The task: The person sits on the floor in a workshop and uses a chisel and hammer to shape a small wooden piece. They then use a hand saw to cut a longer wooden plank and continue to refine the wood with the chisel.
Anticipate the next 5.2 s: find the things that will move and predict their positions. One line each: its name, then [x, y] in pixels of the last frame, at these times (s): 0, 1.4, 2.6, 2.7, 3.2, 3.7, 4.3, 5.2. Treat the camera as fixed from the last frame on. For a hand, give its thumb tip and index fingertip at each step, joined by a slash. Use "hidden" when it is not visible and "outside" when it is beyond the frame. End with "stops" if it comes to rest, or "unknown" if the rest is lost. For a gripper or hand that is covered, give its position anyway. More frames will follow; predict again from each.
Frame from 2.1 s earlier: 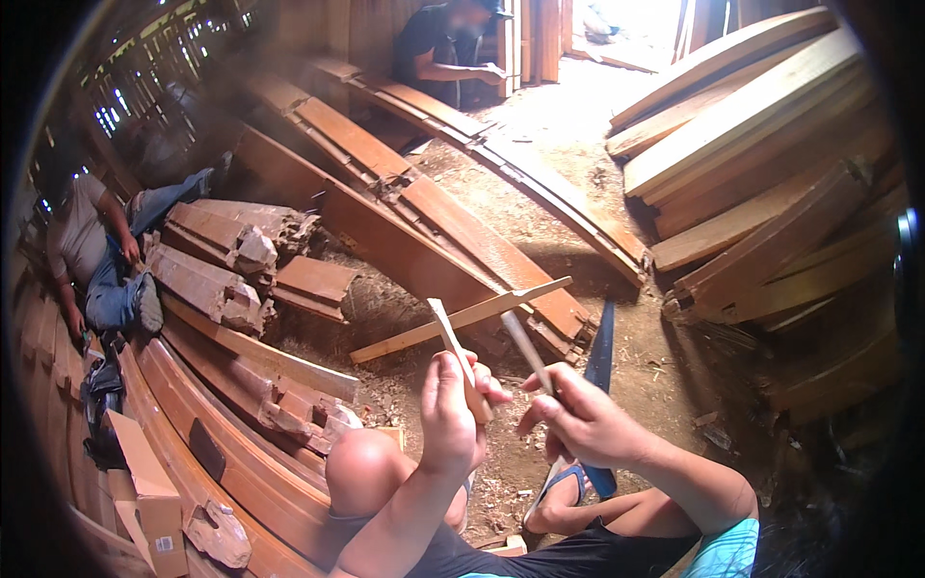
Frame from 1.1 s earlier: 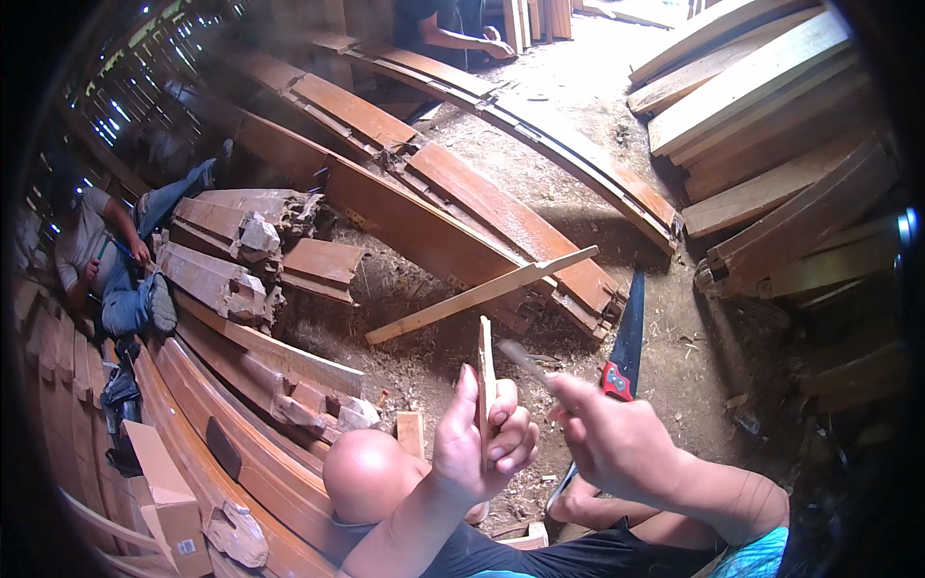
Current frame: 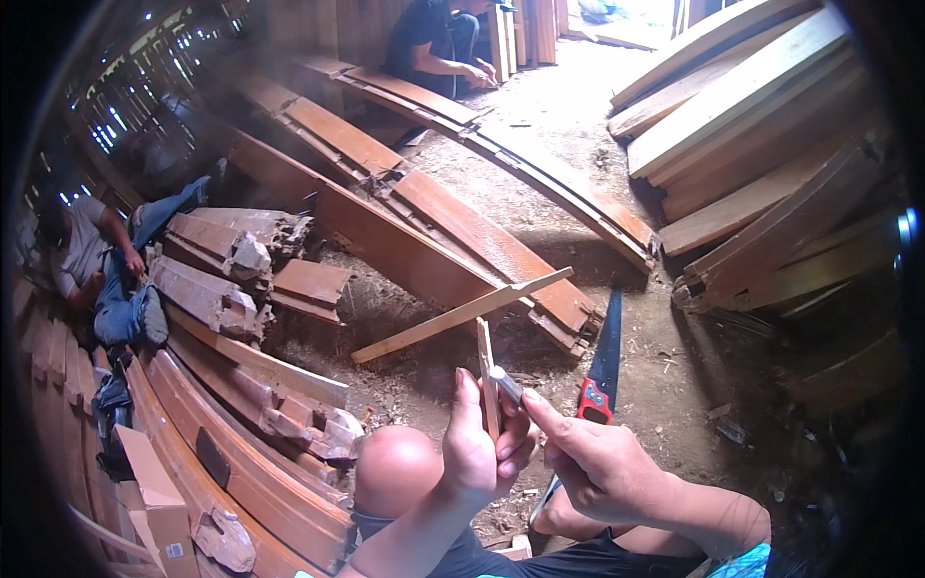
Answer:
small thin wooden stick: [487, 376] [457, 372] [470, 371] [468, 371] [451, 371] [498, 380] [511, 409] [531, 415]
blue-handled chisel: [516, 392] [452, 390] [469, 384] [466, 385] [463, 383] [681, 408] [662, 451] [662, 451]
red-handled hand saw: [603, 367] [603, 367] [603, 367] [603, 367] [603, 367] [603, 367] [609, 370] [631, 369]
long pale wooden plank: [462, 314] [462, 314] [462, 314] [462, 314] [462, 314] [462, 314] [462, 314] [482, 280]
left hand: [452, 373]/[509, 397] [426, 388]/[471, 400] [440, 380]/[478, 394] [442, 383]/[478, 399] [438, 384]/[472, 403] [499, 407]/[509, 402] [524, 421]/[520, 412] [450, 315]/[445, 301]
right hand: [554, 459]/[530, 392] [501, 462]/[469, 397] [519, 440]/[490, 385] [516, 442]/[486, 388] [517, 437]/[487, 384] [680, 429]/[685, 406] [575, 433]/[580, 426] [591, 443]/[606, 429]

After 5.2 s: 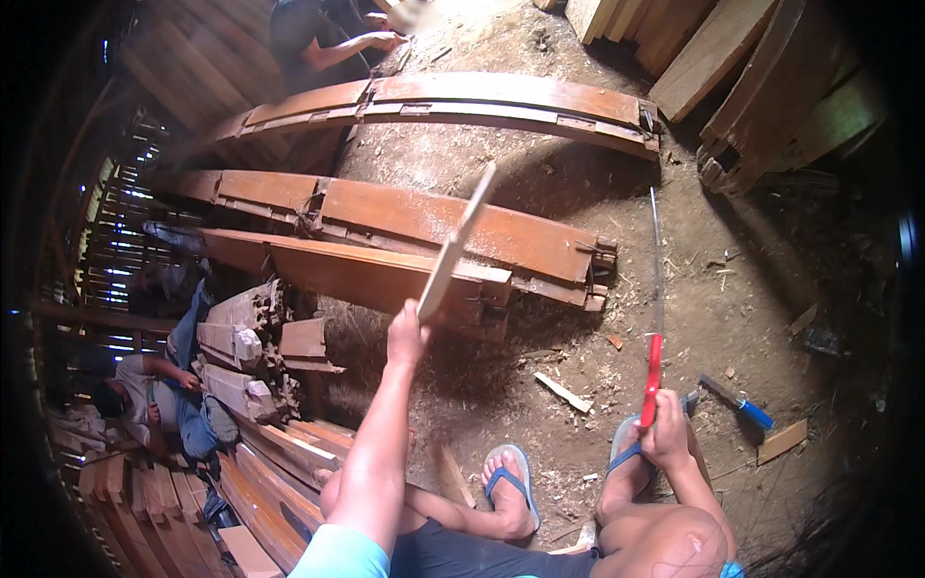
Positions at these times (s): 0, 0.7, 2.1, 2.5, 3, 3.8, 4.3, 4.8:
red-handled hand saw: [656, 325] [753, 424] hidden hidden [391, 474] [434, 372] [438, 370] [453, 392]
long pale wooden plank: [445, 263] [470, 389] [357, 381] [370, 377] [368, 379] [374, 375] [373, 379] [372, 382]
left hand: [429, 318]/[416, 306] [447, 365]/[428, 354] [421, 334]/[395, 321] [429, 344]/[408, 333] [430, 347]/[408, 333] [408, 346]/[407, 333] [412, 351]/[408, 337] [410, 355]/[406, 341]
right hand: [636, 419]/[652, 395] [760, 466]/[746, 462] unknown

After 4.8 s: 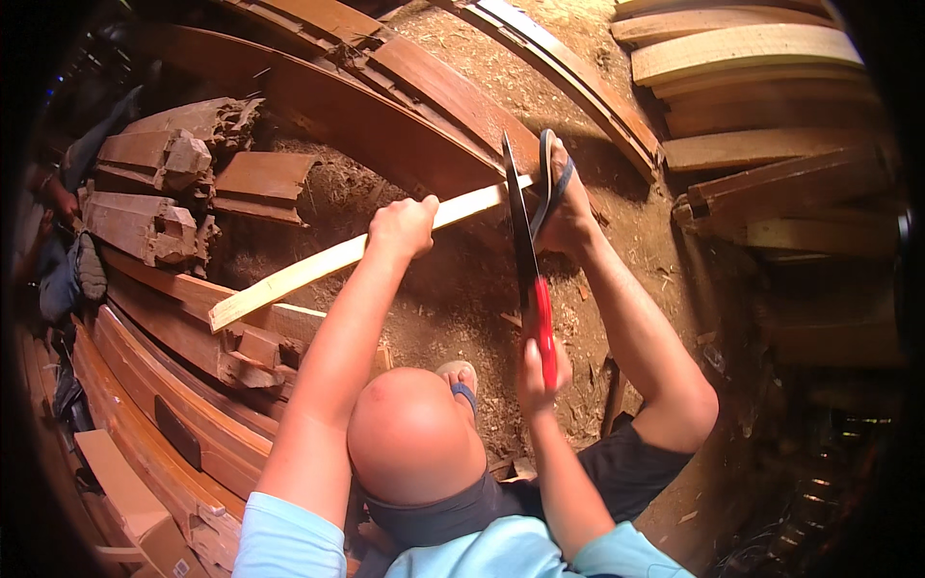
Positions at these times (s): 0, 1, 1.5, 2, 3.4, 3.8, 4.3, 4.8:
red-handled hand saw: [530, 267] [533, 239] [532, 267] [539, 262] [600, 288] [575, 295] [559, 289] [547, 282]
long pale wooden plank: [369, 244] [375, 244] [376, 235] [374, 238] [390, 234] stops
left hand: [419, 231]/[420, 215] [423, 229]/[425, 215] [422, 226]/[425, 211] [419, 228]/[422, 217] [454, 228]/[429, 212] [458, 223]/[441, 213] [437, 223]/[441, 199] [453, 231]/[440, 210]
right hand: [533, 330]/[533, 342] [536, 310]/[537, 319] [527, 354]/[530, 361] [541, 334]/[540, 339] [600, 364]/[595, 369] [571, 374]/[571, 387] [557, 373]/[559, 382] [542, 358]/[546, 367]

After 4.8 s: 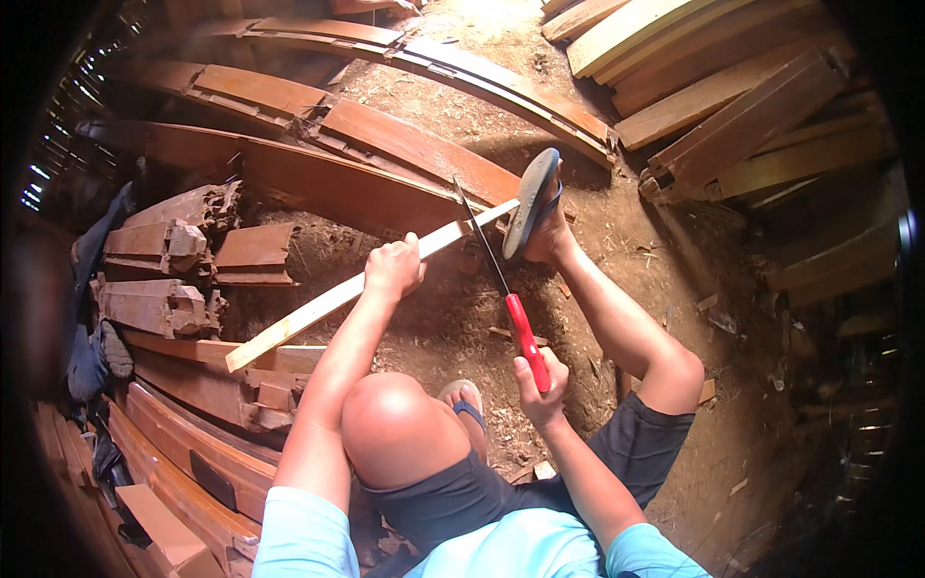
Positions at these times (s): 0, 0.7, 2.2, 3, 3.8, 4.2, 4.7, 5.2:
red-handled hand saw: [506, 289] [507, 301] [507, 289] [497, 268] [513, 299] [510, 269] [492, 222] [501, 263]
left hand: [421, 265]/[406, 250] [408, 256]/[405, 256] [404, 257]/[401, 259] [403, 273]/[399, 263] [405, 253]/[403, 255] [406, 253]/[404, 255] [404, 256]/[401, 256] [402, 264]/[400, 260]
right hand: [517, 360]/[525, 368] [512, 370]/[518, 376] [521, 352]/[518, 352] [510, 330]/[507, 336] [525, 367]/[527, 369] [518, 331]/[521, 335] [497, 295]/[501, 296] [509, 323]/[512, 321]

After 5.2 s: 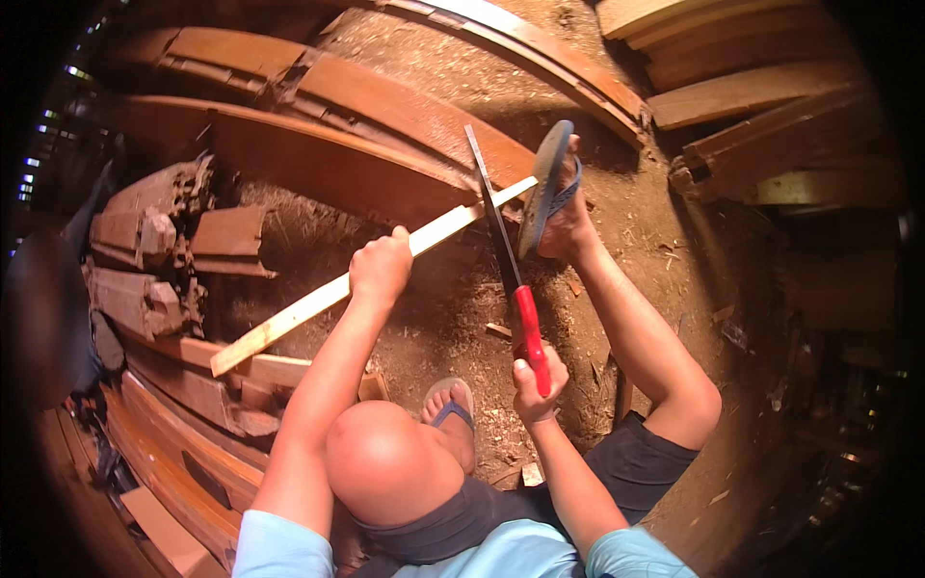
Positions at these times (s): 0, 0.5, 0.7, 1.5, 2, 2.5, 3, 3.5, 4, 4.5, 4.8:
red-handled hand saw: [510, 267] [507, 214] [510, 278] [743, 321] [743, 311] [753, 339] [742, 399] [770, 325] [682, 315] [661, 313] [635, 334]
long pale wooden plank: [370, 270] [376, 265] [360, 273] [384, 228] [340, 382] [312, 328] [350, 348] [379, 348] hidden [259, 426] [260, 427]
left hand: [396, 249]/[393, 245] [402, 246]/[399, 244] [396, 246]/[393, 245] [449, 222]/[412, 190] [277, 445]/[421, 337] [285, 324]/[368, 260] [276, 317]/[389, 273] [413, 342]/[425, 307] unknown
right hand: [512, 341]/[516, 337] [511, 293]/[518, 302] [510, 346]/[518, 346] [711, 342]/[709, 351] [726, 336]/[720, 344] [758, 380]/[755, 389] [721, 405]/[710, 404] [715, 391]/[702, 388] [713, 402]/[701, 394] [693, 398]/[681, 393] [676, 407]/[667, 403]

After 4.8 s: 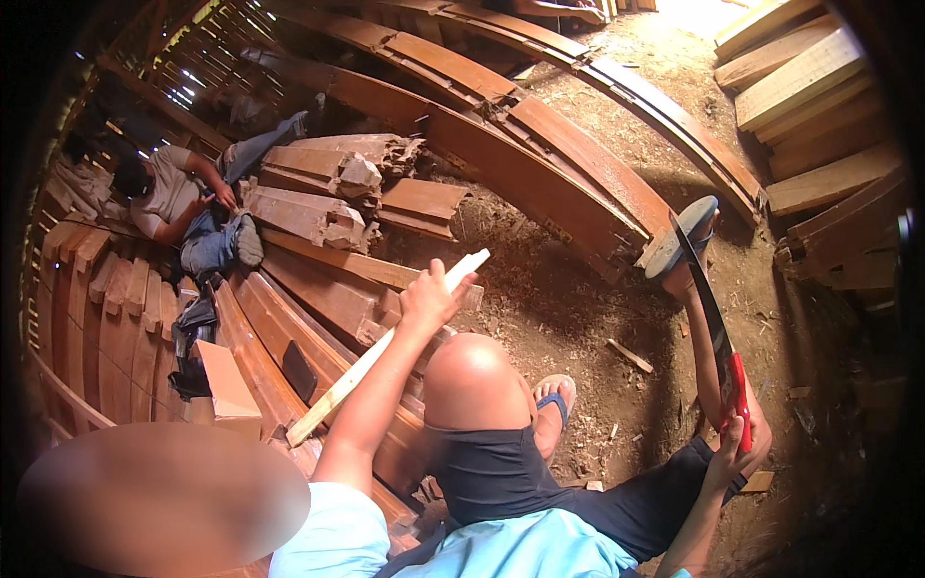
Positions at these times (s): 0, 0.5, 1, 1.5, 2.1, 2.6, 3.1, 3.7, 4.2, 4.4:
red-handled hand saw: [721, 344] [586, 309] [508, 300] [516, 294] [508, 276] [486, 266] [521, 298] [481, 257] [505, 294] [479, 248]
left hand: [472, 277]/[435, 271] [452, 277]/[439, 278] stops
right hand: [743, 415]/[736, 416] [618, 396]/[631, 385] [554, 351]/[562, 351] [564, 337]/[569, 339] [548, 310]/[561, 318] [526, 303]/[534, 308] [551, 341]/[557, 342] [512, 304]/[524, 308] [535, 327]/[538, 325] [513, 295]/[518, 300]

